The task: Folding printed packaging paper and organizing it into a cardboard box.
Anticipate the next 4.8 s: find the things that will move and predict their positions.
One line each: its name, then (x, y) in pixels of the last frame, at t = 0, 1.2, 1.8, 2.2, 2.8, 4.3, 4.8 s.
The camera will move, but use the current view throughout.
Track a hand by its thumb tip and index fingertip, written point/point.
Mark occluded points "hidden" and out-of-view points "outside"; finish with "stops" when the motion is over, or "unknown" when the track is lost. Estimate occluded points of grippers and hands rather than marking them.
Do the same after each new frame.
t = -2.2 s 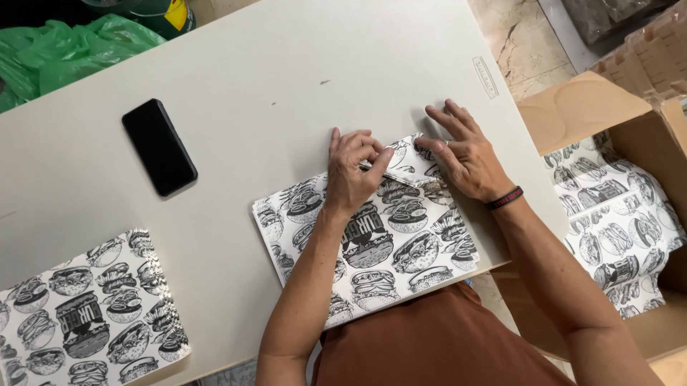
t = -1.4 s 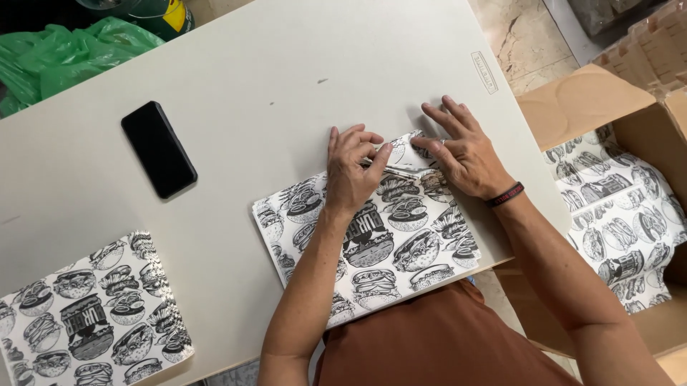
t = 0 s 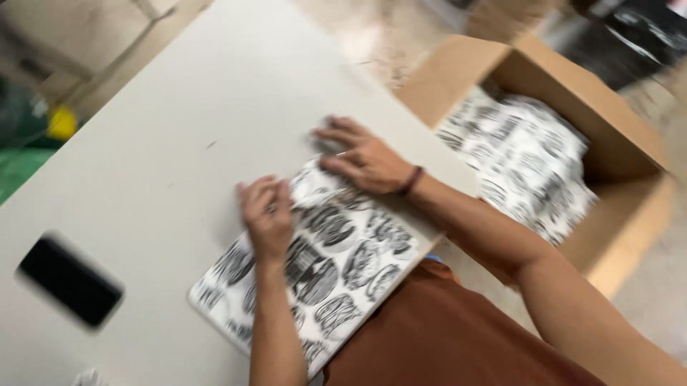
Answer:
left hand: (287, 186)/(291, 206) (296, 179)/(295, 201) (298, 180)/(289, 201) (286, 180)/(287, 192) (294, 181)/(280, 186) (289, 179)/(289, 200) (308, 197)/(290, 182)
right hand: (324, 164)/(320, 165) (323, 170)/(310, 173) (323, 163)/(311, 168) (330, 156)/(314, 163) (330, 156)/(314, 161) (326, 157)/(312, 164) (343, 191)/(310, 134)

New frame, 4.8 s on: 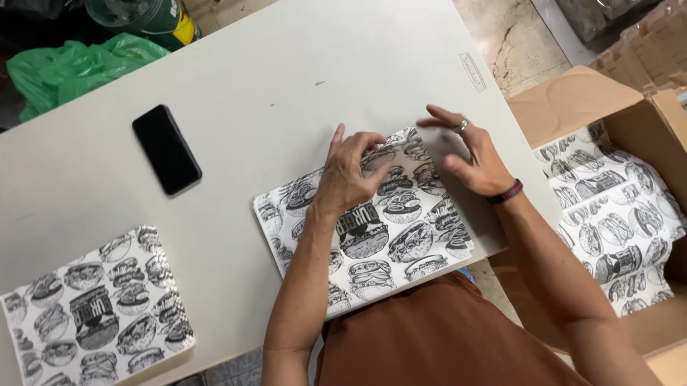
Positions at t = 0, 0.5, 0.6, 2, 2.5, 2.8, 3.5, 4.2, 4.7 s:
thin bunch of burger-print sheets: (363, 227) (370, 221) (375, 220) (375, 181) (381, 161) (561, 143) (602, 205) (601, 193) (616, 191)
black smartphone: (166, 149) (166, 149) (166, 149) (166, 149) (166, 149) (166, 149) (166, 149) (166, 149) (141, 137)
left hand: (395, 165)/(385, 145) (279, 210)/(229, 189) (284, 220)/(263, 194) (291, 250)/(288, 247) (305, 215)/(287, 187) (487, 152)/(491, 117) (683, 127)/outside (284, 133)/(276, 117) (171, 147)/(134, 131)
right hand: (441, 169)/(428, 107) (434, 174)/(436, 171) (443, 176)/(444, 172) (491, 185)/(480, 188) (495, 200)/(530, 179) (679, 250)/outside (659, 259)/(657, 259) (683, 232)/(676, 251) (525, 149)/(560, 124)

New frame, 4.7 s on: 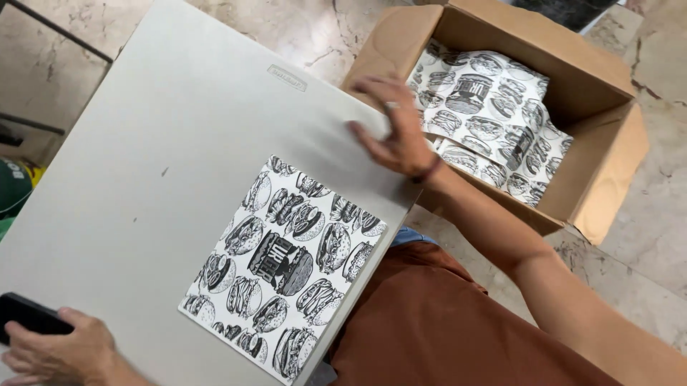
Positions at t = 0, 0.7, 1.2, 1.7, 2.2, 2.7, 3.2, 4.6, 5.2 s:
stack of burger-print paper: (281, 264) (281, 264) (281, 264) (299, 251) (369, 223) (284, 311) outside outside outside
black smartphone: (34, 321) outside outside stops
right hand: (353, 121)/(359, 87) (230, 109)/(224, 62) (248, 119)/(231, 100) (405, 195)/(410, 190) (420, 208)/(420, 210) unknown

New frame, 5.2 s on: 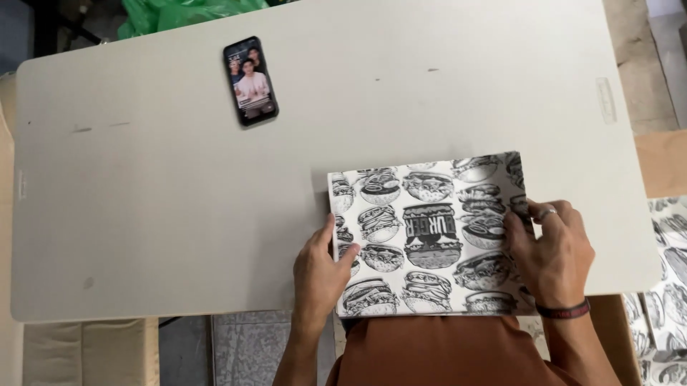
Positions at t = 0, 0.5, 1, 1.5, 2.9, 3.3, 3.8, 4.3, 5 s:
stack of burger-print paper: (432, 235) (431, 234) (432, 239) (432, 242) (404, 298) (423, 276) (418, 292) (422, 268) (402, 247)
left hand: (358, 246)/(328, 214) (357, 245)/(330, 212) (357, 252)/(327, 219) (357, 255)/(328, 221) (329, 270)/(334, 257) (359, 279)/(362, 257) (327, 259)/(322, 248) (355, 262)/(354, 243) (352, 236)/(351, 215)
right hand: (510, 218)/(527, 210) (510, 216)/(522, 190) (509, 218)/(513, 193) (514, 232)/(514, 198) (461, 320)/(452, 289) (498, 272)/(491, 248) (477, 316)/(448, 310) (480, 246)/(478, 226) (446, 233)/(435, 215)

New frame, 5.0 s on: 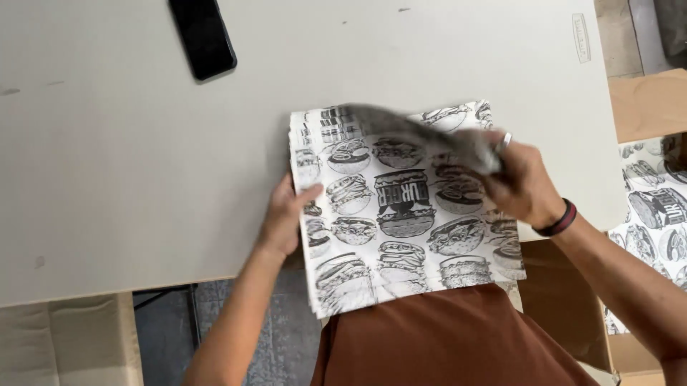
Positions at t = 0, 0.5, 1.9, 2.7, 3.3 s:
stack of burger-print paper: (404, 203) (412, 214) (405, 233) (407, 198) (515, 167)
left hand: (319, 191)/(318, 159) (334, 177)/(328, 149) (336, 188)/(335, 173) (336, 180)/(335, 164) (415, 201)/(409, 202)
right hand: (478, 172)/(460, 141) (488, 128)/(491, 129) (451, 187)/(438, 165) (468, 143)/(496, 108) (641, 178)/(647, 171)

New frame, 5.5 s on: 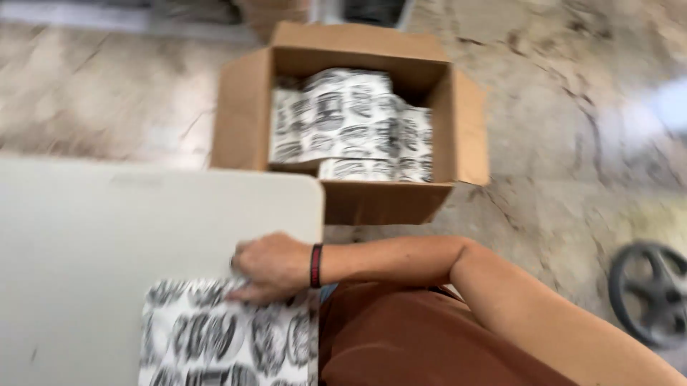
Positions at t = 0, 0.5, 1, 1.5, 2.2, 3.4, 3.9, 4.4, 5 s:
stack of burger-print paper: (228, 370) (226, 381) outside outside outside outside (209, 382) outside (213, 383)
right hand: (226, 307)/(248, 284) (217, 272)/(217, 259) (245, 301)/(250, 283) (219, 295)/(221, 273) (302, 300)/(280, 279) (269, 324)/(224, 300) (228, 205)/(216, 170) (229, 296)/(198, 276) (242, 313)/(215, 306)

